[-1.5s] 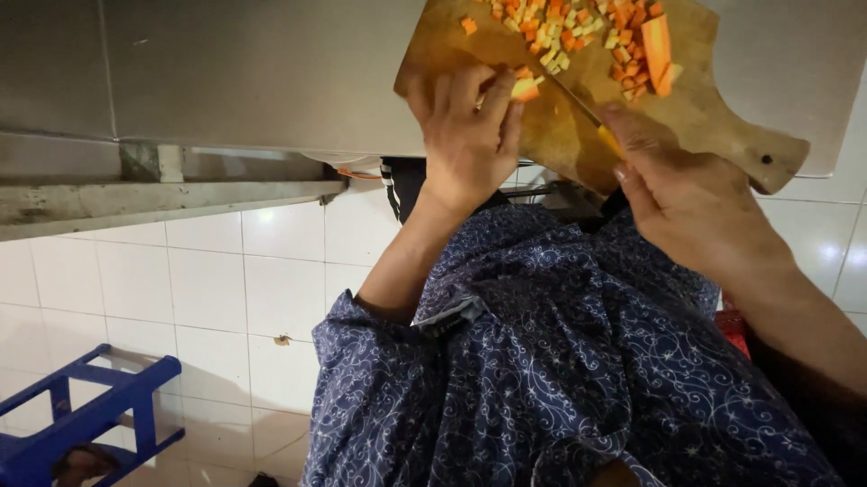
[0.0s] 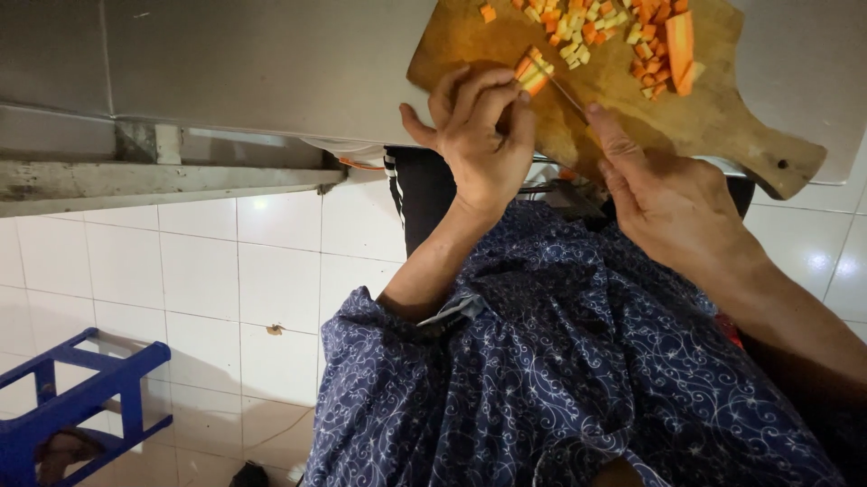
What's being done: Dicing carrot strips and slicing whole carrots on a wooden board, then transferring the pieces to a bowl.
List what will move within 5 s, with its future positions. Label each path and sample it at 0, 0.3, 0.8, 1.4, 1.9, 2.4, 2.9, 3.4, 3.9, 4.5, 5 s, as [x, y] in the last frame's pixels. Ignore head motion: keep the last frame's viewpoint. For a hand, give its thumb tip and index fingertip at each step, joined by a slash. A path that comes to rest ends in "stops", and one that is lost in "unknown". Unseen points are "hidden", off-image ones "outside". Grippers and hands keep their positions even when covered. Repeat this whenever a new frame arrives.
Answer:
yellow-handled knife: [578, 106] [587, 104] [585, 108] [576, 104] [569, 100] [568, 98] [563, 112] [562, 115] [564, 117] [545, 105] [573, 108]
bunch of pale and orange carrot strips: [530, 76] [528, 74] [531, 73] [528, 75] [527, 77] [524, 78] [521, 79] [517, 84] [513, 94] [512, 90] [525, 83]
left hand: [519, 96]/[522, 109] [519, 98]/[523, 96] [524, 91]/[526, 86] [523, 102]/[522, 110] [523, 93]/[524, 97] [520, 90]/[520, 95] [520, 97]/[521, 92] [523, 94]/[522, 88] [525, 106]/[513, 86] [514, 100]/[513, 88] [528, 90]/[528, 75]
right hand: [607, 175]/[599, 107] [615, 160]/[607, 101] [611, 170]/[606, 99] [607, 165]/[594, 110] [612, 164]/[588, 102] [603, 156]/[584, 91] [599, 170]/[581, 112] [597, 176]/[578, 113] [594, 175]/[584, 108] [592, 175]/[571, 105] [603, 166]/[591, 92]

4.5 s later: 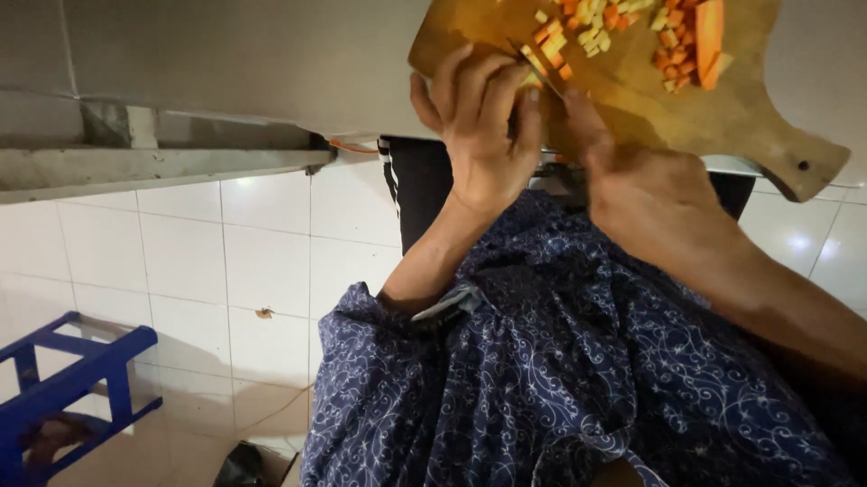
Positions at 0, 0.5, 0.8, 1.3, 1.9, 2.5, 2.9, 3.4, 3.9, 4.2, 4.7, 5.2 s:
yellow-handled knife: [559, 95] [590, 99] [589, 100] [587, 90] [582, 111] [560, 83] [572, 109] [558, 94] [580, 109] [565, 121] [575, 114] [559, 119]
left hand: [529, 89]/[529, 76] [545, 78]/[545, 62] [531, 91]/[527, 88] [533, 85]/[527, 68] [527, 81]/[528, 82] [525, 83]/[528, 80] [527, 83]/[527, 85] [526, 86]/[527, 81] [523, 97]/[509, 76] [520, 88]/[511, 90] [513, 89]/[516, 90] [504, 80]/[498, 98]
right hand: [605, 171]/[587, 96] [618, 161]/[611, 83] [615, 161]/[610, 86] [616, 160]/[606, 85] [602, 179]/[603, 105] [607, 163]/[580, 83] [597, 174]/[591, 101] [604, 163]/[582, 89] [601, 174]/[606, 90] [588, 185]/[588, 110] [606, 184]/[597, 101] [578, 185]/[578, 110]

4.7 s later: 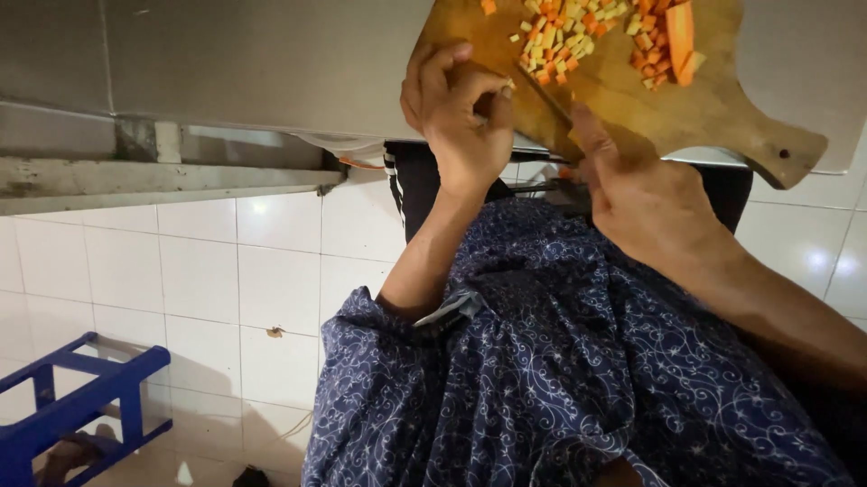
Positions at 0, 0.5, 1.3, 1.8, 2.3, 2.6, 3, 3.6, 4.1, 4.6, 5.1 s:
yellow-handled knife: [562, 116] [547, 120] [626, 101] [783, 72] [784, 88] [742, 103] [700, 111] [670, 126] [633, 129] [626, 147] [617, 146]
long orange carrot slab: [680, 41] [680, 41] [680, 41] [680, 41] [670, 34] [653, 62] [567, 19] [584, 23] [569, 23] stops
small pale carrot wedge: [696, 62] [696, 62] [696, 62] [696, 62] [673, 80] [652, 71] [633, 81] [607, 96] [585, 108] [586, 108] [578, 103]
left hand: [503, 94]/[505, 94] [495, 87]/[490, 103] outside/[449, 17] [681, 53]/outside [656, 59]/[654, 23] [631, 32]/[608, 47] [539, 37]/[527, 29] [567, 36]/[554, 43] [581, 117]/[582, 117] [573, 115]/[575, 111] [581, 113]/[571, 117]
right hand: [596, 180]/[582, 103] [569, 181]/[563, 111] [646, 163]/[648, 85] [778, 136]/[824, 56] [781, 155]/[821, 74] [747, 166]/[771, 89] [713, 173]/[729, 97] [689, 189]/[693, 113] [659, 179]/[654, 108] [649, 203]/[647, 140] [644, 204]/[637, 144]

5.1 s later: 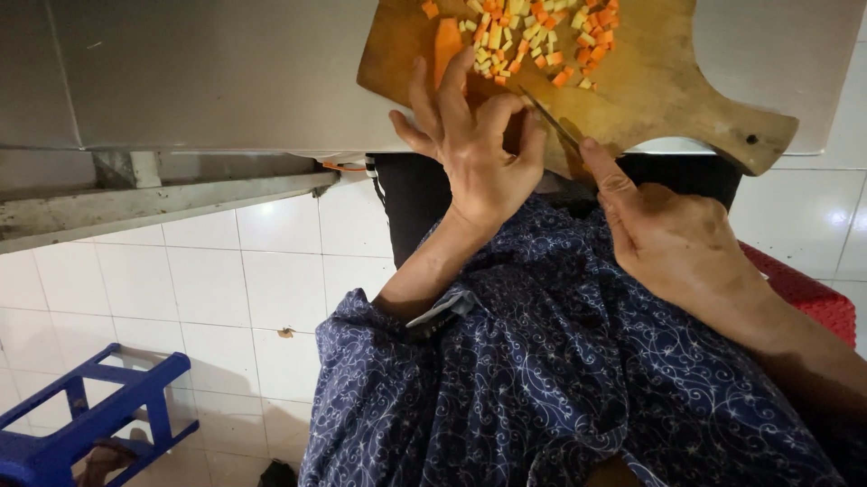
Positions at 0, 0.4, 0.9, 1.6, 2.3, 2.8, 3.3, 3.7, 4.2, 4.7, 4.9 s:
yellow-handled knife: [573, 143] [593, 160] [600, 143] [599, 143] [573, 151] [542, 137] [569, 125] [551, 128] [538, 119] [526, 115] [523, 114]
long orange carrot slab: [447, 50] [447, 50] [447, 50] [447, 50] [446, 65] [434, 73] [452, 122] [460, 122] [450, 113] [445, 125] [436, 127]
left hand: [533, 112]/[521, 118] [527, 118]/[519, 122] [536, 118]/[526, 112] [534, 117]/[534, 122] [469, 90]/[435, 69] [430, 94]/[427, 83] [448, 105]/[436, 103] [470, 111]/[455, 107] [474, 109]/[464, 91] [472, 106]/[464, 99] [472, 105]/[465, 99]
right hand: [605, 201]/[591, 141] [623, 212]/[613, 142] [636, 199]/[622, 131] [635, 202]/[618, 137] [609, 212]/[600, 126] [574, 197]/[557, 119] [598, 173]/[582, 108] [586, 176]/[563, 116] [573, 175]/[550, 116] [584, 169]/[542, 118] [604, 162]/[540, 112]

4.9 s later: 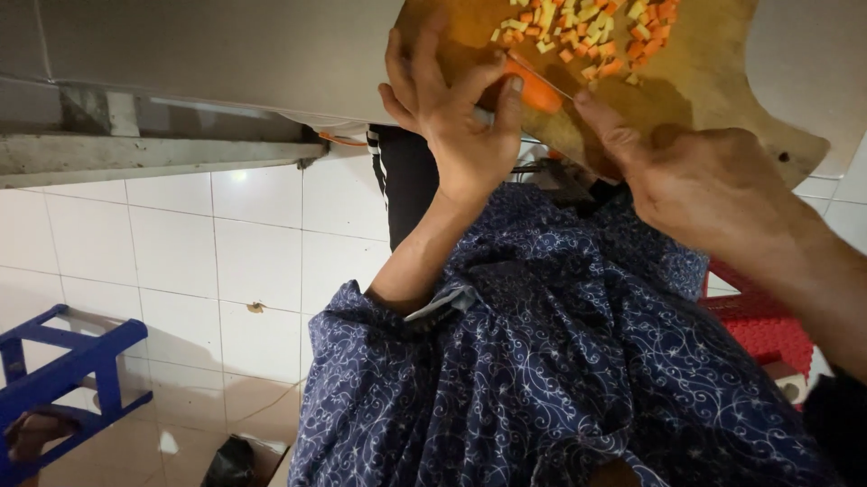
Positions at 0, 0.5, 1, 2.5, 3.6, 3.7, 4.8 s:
yellow-handled knife: [569, 97] [569, 103] [570, 112] [546, 100] [555, 114] [549, 112] [529, 93]
long orange carrot slab: [534, 88] [530, 88] [533, 92] [529, 87] [530, 80] [527, 80] [521, 71]
right hand: [647, 158]/[589, 96] [642, 173]/[586, 97] [602, 174]/[588, 97] [588, 174]/[558, 105] [576, 170]/[567, 88] [581, 169]/[565, 100] [587, 160]/[541, 90]

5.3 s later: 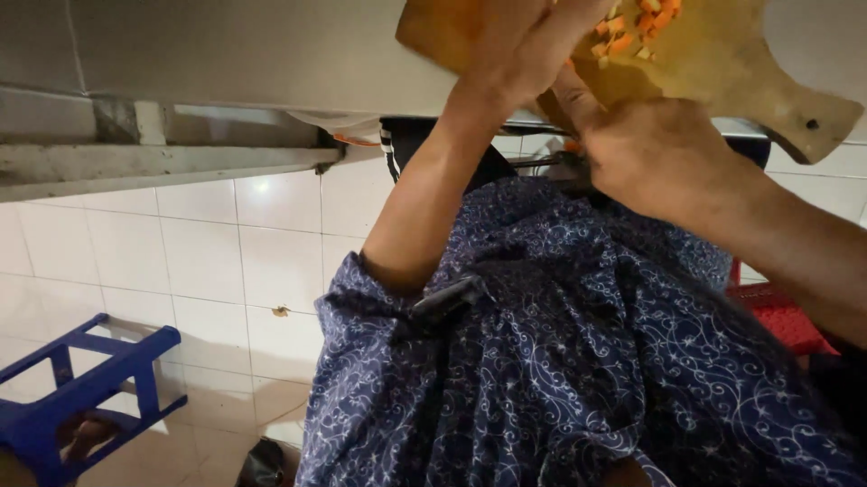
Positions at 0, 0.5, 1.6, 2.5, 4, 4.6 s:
yellow-handled knife: [553, 81] [549, 95] [564, 86] [651, 104] [632, 58] [594, 65]
right hand: [584, 153]/[550, 55] [578, 144]/[541, 50] [609, 155]/[579, 73] [680, 164]/[672, 79] [655, 138]/[657, 51] [639, 144]/[614, 69]

